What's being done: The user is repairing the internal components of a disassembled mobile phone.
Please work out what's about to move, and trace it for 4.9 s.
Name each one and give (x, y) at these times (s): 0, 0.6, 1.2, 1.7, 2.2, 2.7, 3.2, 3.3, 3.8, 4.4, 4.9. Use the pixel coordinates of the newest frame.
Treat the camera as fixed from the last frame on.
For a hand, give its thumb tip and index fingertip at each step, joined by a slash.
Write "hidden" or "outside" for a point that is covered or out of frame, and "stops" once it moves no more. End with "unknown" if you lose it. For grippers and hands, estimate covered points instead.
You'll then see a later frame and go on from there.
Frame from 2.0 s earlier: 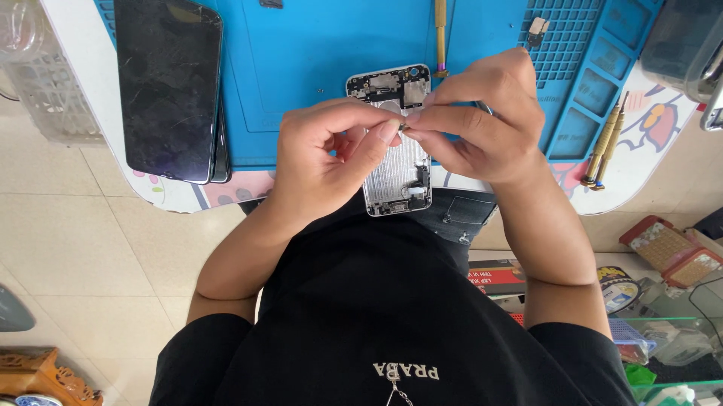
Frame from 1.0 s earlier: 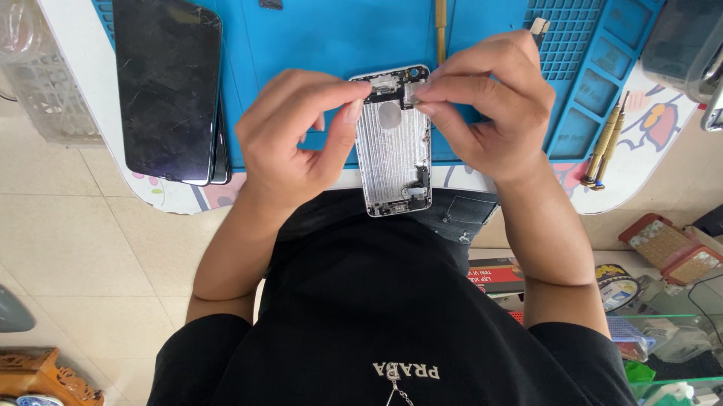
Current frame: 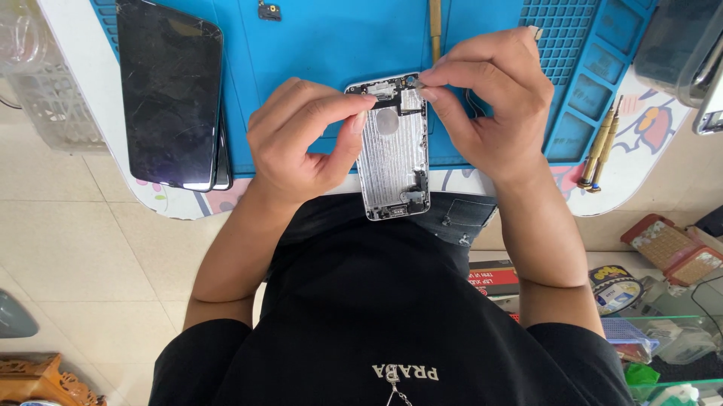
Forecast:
small metal bracket: (419, 86) (414, 97) (414, 112) (405, 102) (404, 100) (400, 96) (399, 84) (399, 84) (400, 84) (398, 86) (382, 91)
left hand: (359, 107)/(365, 101) (383, 103)/(382, 85) (403, 113)/(402, 107) (393, 105)/(390, 96) (395, 99)/(391, 92) (396, 100)/(389, 90) (380, 97)/(383, 86) (382, 96)/(383, 88) (374, 103)/(383, 88) (384, 102)/(382, 95) (395, 108)/(395, 98)
right hand: (423, 85)/(433, 75) (422, 97)/(426, 89) (415, 115)/(430, 100) (410, 104)/(422, 94) (416, 103)/(418, 90) (427, 88)/(428, 70) (426, 89)/(425, 82) (428, 86)/(425, 81) (444, 89)/(421, 88) (441, 85)/(425, 78) (428, 99)/(435, 95)

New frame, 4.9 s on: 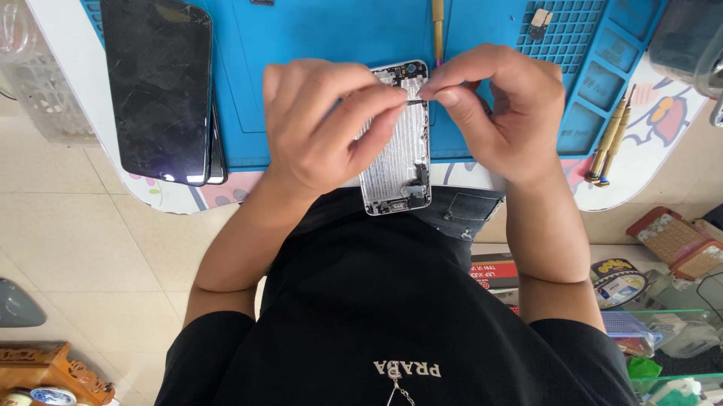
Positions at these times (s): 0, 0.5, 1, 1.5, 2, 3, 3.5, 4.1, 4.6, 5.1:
small metal bracket: (381, 85) (362, 90) hidden hidden hidden hidden hidden hidden hidden hidden
small black camera module with flex connector: (539, 25) (539, 25) (539, 25) (539, 25) (539, 25) (552, 29) (542, 39) (439, 151) (419, 156) (417, 139)
left hand: (395, 102)/(394, 92) (369, 92)/(363, 74) (340, 93)/(340, 75) (432, 203)/(452, 158) (442, 238)/(450, 223) (403, 156)/(400, 153) (402, 156)/(401, 152) (406, 176)/(409, 168) (407, 177)/(409, 168) (413, 169)/(408, 160)
right hand: (430, 93)/(437, 88) (458, 72)/(466, 66) (453, 71)/(457, 58) (459, 195)/(508, 143) (444, 228)/(440, 169) (562, 26)/(575, 27) (548, 44)/(558, 36) (443, 140)/(455, 138) (428, 156)/(441, 149) (434, 137)/(438, 119)

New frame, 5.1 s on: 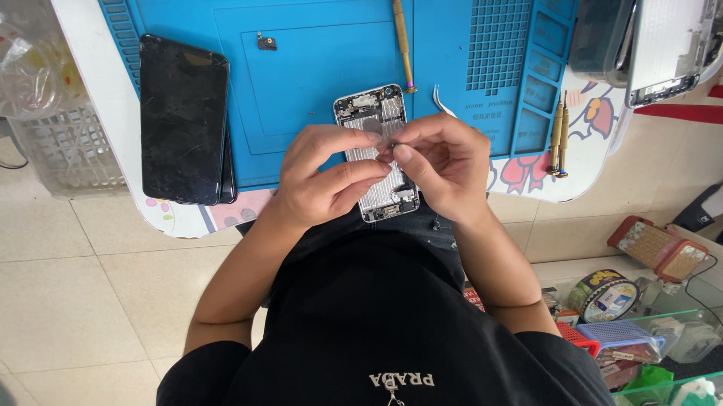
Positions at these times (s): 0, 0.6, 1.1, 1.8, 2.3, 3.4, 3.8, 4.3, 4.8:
small black camera module with flex connector: (387, 148) (389, 137) (403, 130) (384, 122) (373, 87) (372, 77) (374, 80) (375, 85) (374, 93)
left hand: (388, 176)/(383, 166) (386, 171)/(383, 162) (383, 168)/(380, 160) (379, 166)/(377, 156) (371, 136)/(368, 134) (370, 142)/(367, 140) (371, 137)/(367, 136) stops
right hand: (402, 149)/(402, 134) (402, 137)/(402, 121) (409, 133)/(419, 128) (397, 120)/(399, 88) (388, 90)/(394, 70) (384, 82)/(382, 63) (387, 84)/(381, 64) (389, 79)/(382, 60) (381, 89)/(383, 75)

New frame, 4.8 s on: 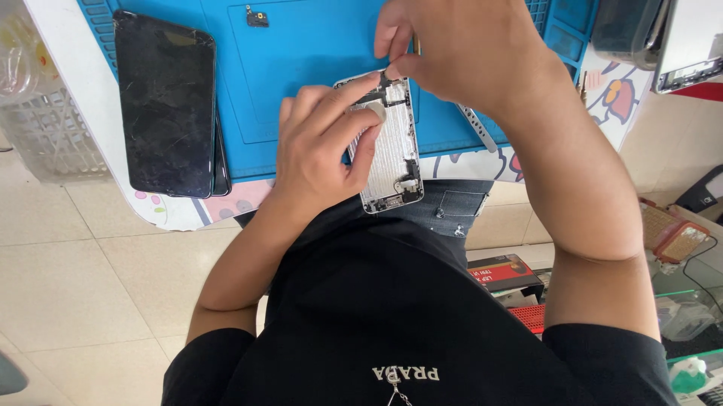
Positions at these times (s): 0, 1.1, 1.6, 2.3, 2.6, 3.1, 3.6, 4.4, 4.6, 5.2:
small black camera module with flex connector: (385, 79) (387, 75) (381, 80) (397, 74) (406, 71) (419, 66) (476, 52) stops
left hand: (376, 126)/(374, 122) (364, 113)/(358, 112) (365, 118)/(361, 113) (366, 117)/(361, 111) (366, 118)/(361, 111) (368, 120)/(363, 114) (363, 114)/(356, 111) (370, 108)/(363, 102) (369, 106)/(362, 101) (369, 106)/(365, 97)
right hand: (391, 72)/(395, 56) (407, 81)/(397, 71) (407, 78)/(405, 70) (392, 77)/(376, 79) (410, 72)/(376, 74) (431, 57)/(425, 52) (504, 54)/(496, 47) (383, 102)/(375, 74) (384, 100)/(374, 70) (382, 108)/(377, 68)

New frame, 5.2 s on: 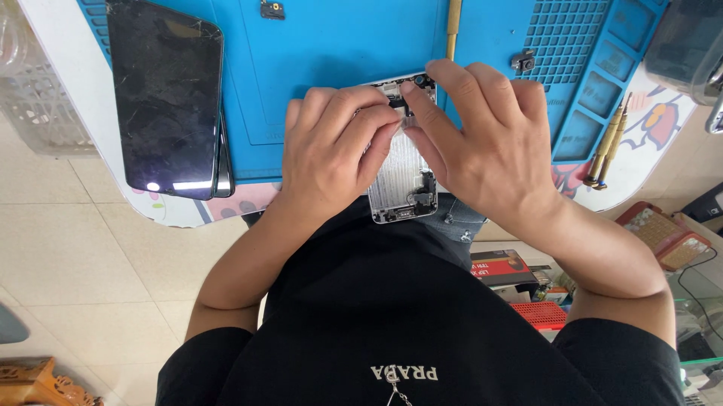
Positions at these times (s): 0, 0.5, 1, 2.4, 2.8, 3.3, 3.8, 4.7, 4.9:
small metal bracket: hidden hidden hidden hidden hidden (407, 199) (412, 196) (412, 183) (412, 177)
left hand: (396, 123)/(394, 115) (397, 127)/(391, 120) (395, 127)/(389, 120) (392, 126)/(388, 120) (390, 137)/(381, 135) (401, 202)/(398, 197) (405, 200)/(409, 191) (414, 188)/(414, 175) (414, 179)/(413, 167)
right hand: (411, 127)/(411, 85) (408, 135)/(407, 87) (399, 136)/(405, 88) (414, 131)/(413, 102) (434, 154)/(433, 132) (416, 198)/(425, 190) (418, 201)/(424, 196) (420, 186)/(422, 184) (420, 182)/(422, 180)

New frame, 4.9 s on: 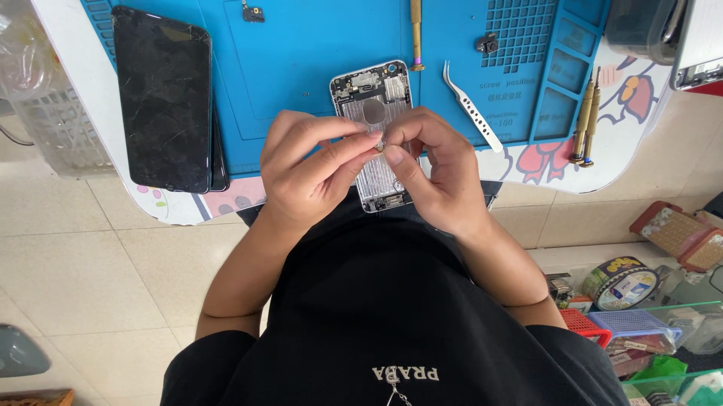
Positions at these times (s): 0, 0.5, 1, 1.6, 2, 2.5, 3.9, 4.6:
small metal bracket: (380, 145) (376, 120) (373, 85) (375, 84) (375, 82) (375, 82) (379, 94) (374, 96)
left hand: (382, 148)/(376, 131) (377, 122)/(372, 104) (364, 91)/(366, 74) (365, 87)/(366, 69) (357, 87)/(368, 66) (358, 89)/(369, 65) (376, 102)/(365, 82) (373, 100)/(358, 92)
right hand: (389, 151)/(391, 149) (393, 133)/(388, 121) (405, 123)/(413, 99) (401, 129)/(407, 104) (398, 131)/(401, 108) (394, 134)/(397, 111) (389, 94)/(399, 90) (387, 97)/(392, 91)

